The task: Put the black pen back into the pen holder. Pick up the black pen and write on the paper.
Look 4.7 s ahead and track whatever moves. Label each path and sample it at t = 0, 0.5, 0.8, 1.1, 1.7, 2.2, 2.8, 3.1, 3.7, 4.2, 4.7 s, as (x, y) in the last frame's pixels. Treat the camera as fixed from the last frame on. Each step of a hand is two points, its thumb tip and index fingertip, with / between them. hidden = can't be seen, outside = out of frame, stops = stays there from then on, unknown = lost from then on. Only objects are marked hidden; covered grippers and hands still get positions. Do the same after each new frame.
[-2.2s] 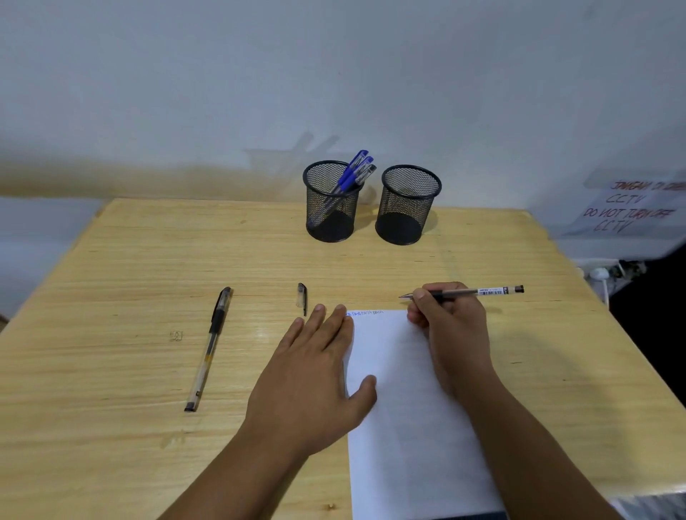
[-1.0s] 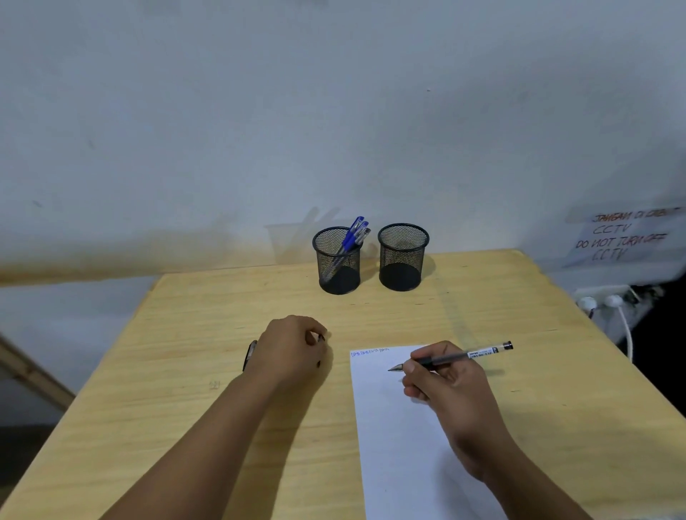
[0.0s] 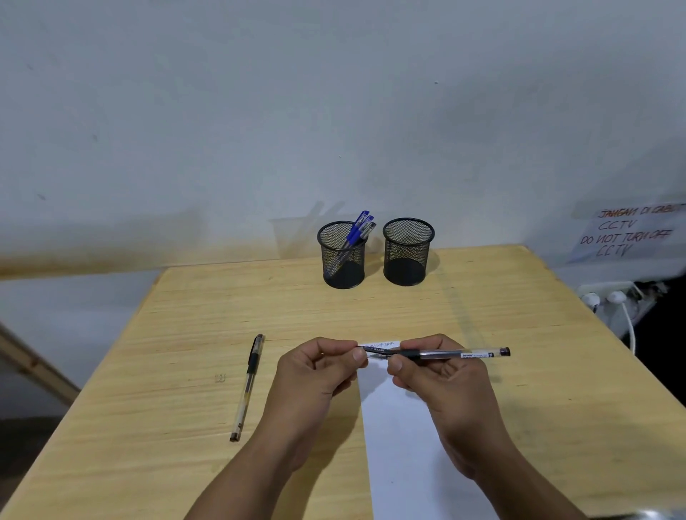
black pen with clear barrel: (445, 354) (447, 366) (450, 363) (458, 341) (451, 224) (415, 242) stops
black pen with yellowish barrel: (248, 387) (248, 387) (248, 387) (248, 387) (248, 387) (248, 387) (248, 387) (251, 386) (259, 384) (349, 368) (432, 381)
clear pen cap with black clip: (372, 351) (382, 353) (388, 351) (399, 342) (473, 241) (456, 238) (439, 235) (431, 233) stops
clear pen cap with black clip: (257, 344) (257, 344) (257, 344) (257, 344) (257, 344) (257, 344) (257, 344) (257, 344) (257, 343) (349, 318) (404, 333)
left hand: (367, 356)/(363, 351) (373, 354)/(370, 348) (384, 355)/(379, 350) (387, 352)/(386, 347) (411, 270)/(380, 254) (413, 261)/(390, 251) (379, 296)/(363, 277) (290, 356)/(284, 338) (236, 409)/(247, 410) (334, 407)/(335, 390) (389, 362)/(389, 359)
right hand: (391, 362)/(398, 350) (392, 364)/(394, 354) (395, 364)/(399, 359) (413, 348)/(414, 338) (473, 240)/(469, 240) (425, 230)/(430, 229) (400, 249)/(405, 224) (305, 309)/(302, 287) (253, 335)/(258, 340) (346, 337)/(345, 312) (408, 347)/(404, 341)

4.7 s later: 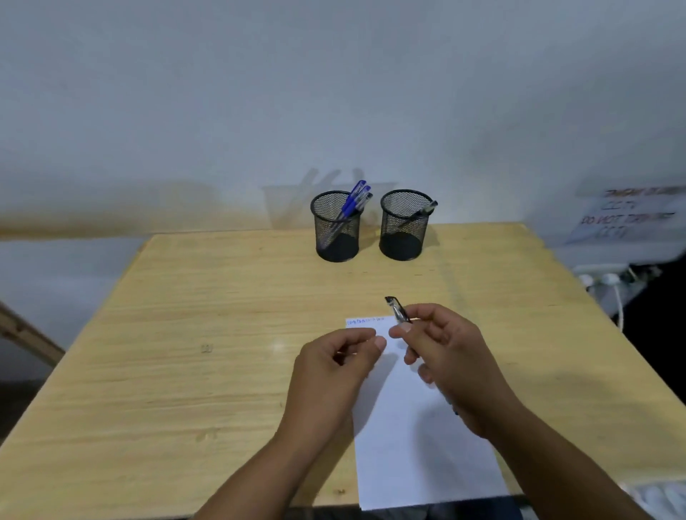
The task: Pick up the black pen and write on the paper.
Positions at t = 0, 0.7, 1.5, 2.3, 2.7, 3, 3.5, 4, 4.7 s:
black pen with yellowish barrel: (422, 357) (394, 341) (424, 388) (448, 310) (439, 299) (439, 302) stops
clear pen cap with black clip: (397, 309) (381, 326) (310, 321) (307, 316) stops
left hand: (380, 338)/(380, 334) (379, 326)/(391, 333) (320, 307)/(309, 312) (381, 373)/(358, 320) (383, 373)/(359, 317) (383, 373)/(358, 315) (384, 373)/(358, 319) (384, 375)/(359, 325) (384, 375)/(359, 326)
right hand: (400, 323)/(397, 317) (388, 340)/(385, 361) (401, 353)/(397, 340) (417, 315)/(410, 311) (399, 311)/(406, 307) (398, 310)/(406, 315) stops

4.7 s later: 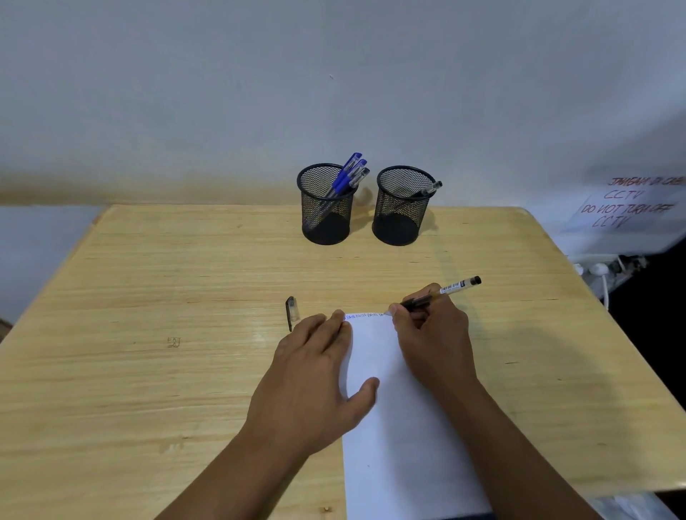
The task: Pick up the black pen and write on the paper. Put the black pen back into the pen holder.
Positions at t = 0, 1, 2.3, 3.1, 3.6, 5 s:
black pen with yellowish barrel: (433, 296) (436, 294) (452, 304) (454, 335) (447, 344) (435, 311)
clear pen cap with black clip: (292, 312) (292, 312) (292, 312) (301, 324) (347, 356) (387, 347)
left hand: (376, 376)/(348, 319) (375, 376)/(349, 316) (361, 360)/(342, 306) (288, 316)/(308, 313) (339, 354)/(350, 339) (379, 345)/(400, 333)
right hand: (396, 303)/(401, 310) (399, 303)/(405, 309) (406, 309)/(412, 311) (404, 349)/(413, 339) (398, 348)/(397, 344) (403, 324)/(408, 315)

